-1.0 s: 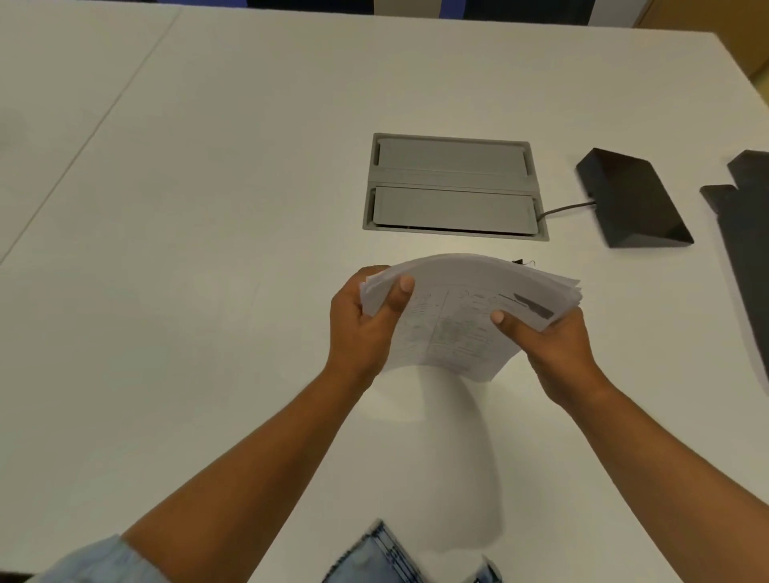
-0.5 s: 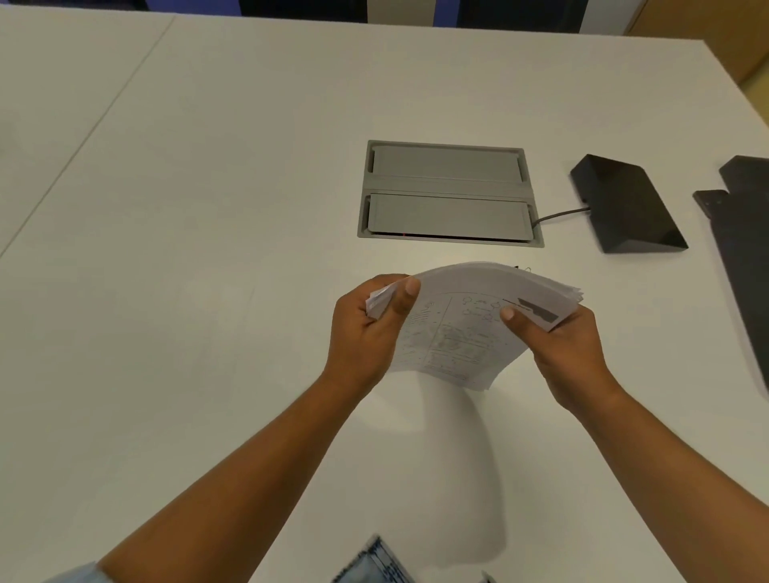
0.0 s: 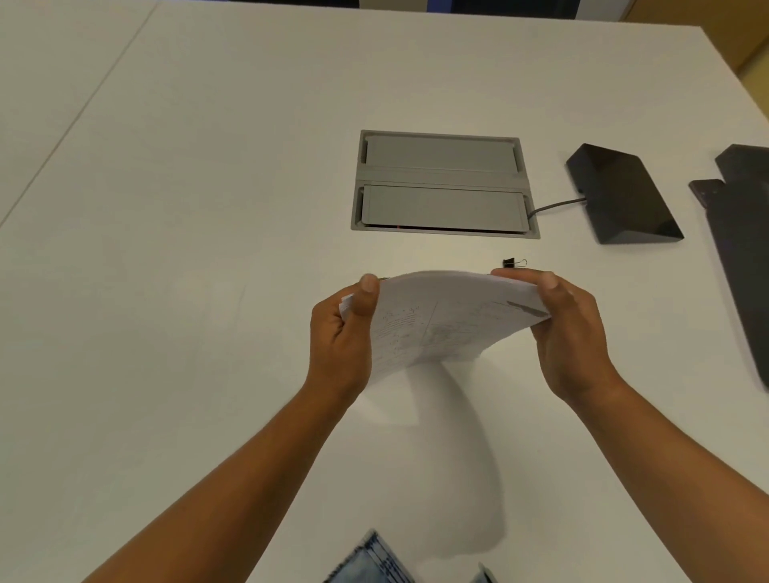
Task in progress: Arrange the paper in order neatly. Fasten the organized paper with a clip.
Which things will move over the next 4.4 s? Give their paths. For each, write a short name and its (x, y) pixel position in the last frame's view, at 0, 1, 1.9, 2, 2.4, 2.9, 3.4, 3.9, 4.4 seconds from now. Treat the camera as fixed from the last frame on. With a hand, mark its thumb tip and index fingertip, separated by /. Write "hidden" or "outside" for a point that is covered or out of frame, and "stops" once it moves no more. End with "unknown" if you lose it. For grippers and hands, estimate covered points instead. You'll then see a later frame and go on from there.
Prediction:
stack of printed papers: (439, 320) (441, 292) (427, 287) (429, 284) (433, 290) (436, 294) (430, 305) (423, 325) (411, 333)
left hand: (373, 269)/(410, 290) (407, 282)/(393, 251) (388, 274)/(384, 243) (396, 276)/(396, 244) (405, 281)/(396, 250) (402, 299)/(401, 277) (390, 292)/(391, 280) (378, 249)/(384, 240) (369, 265)/(373, 258)
right hand: (540, 269)/(499, 272) (483, 303)/(475, 294) (462, 303)/(479, 260) (459, 300)/(475, 258) (461, 296)/(474, 262) (460, 321)/(464, 289) (468, 328)/(463, 306) (476, 327)/(471, 316) (514, 262)/(521, 267)

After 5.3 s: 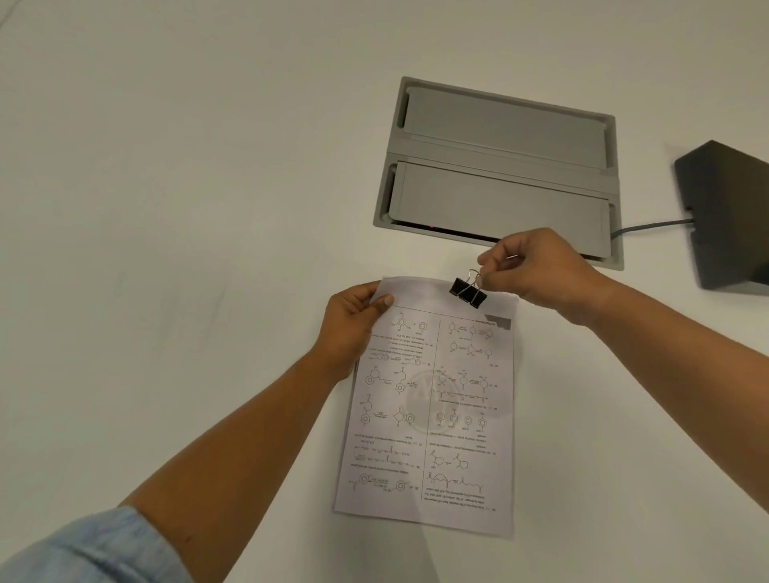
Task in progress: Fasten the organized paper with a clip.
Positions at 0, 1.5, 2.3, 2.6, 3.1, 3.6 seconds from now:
stack of printed papers: (433, 400) (429, 398) (432, 399) (433, 399) (438, 389) (448, 373)
black binder clip: (469, 291) (411, 280) (411, 284) (406, 281) (393, 268) (429, 258)
left hand: (390, 299)/(397, 284) (391, 297)/(400, 281) (392, 298)/(381, 265) (391, 299)/(371, 264) (381, 292)/(384, 280) (368, 328)/(362, 314)
right hand: (477, 282)/(485, 278) (425, 274)/(416, 260) (424, 278)/(413, 262) (415, 293)/(398, 244) (505, 340)/(491, 338) (519, 344)/(509, 347)

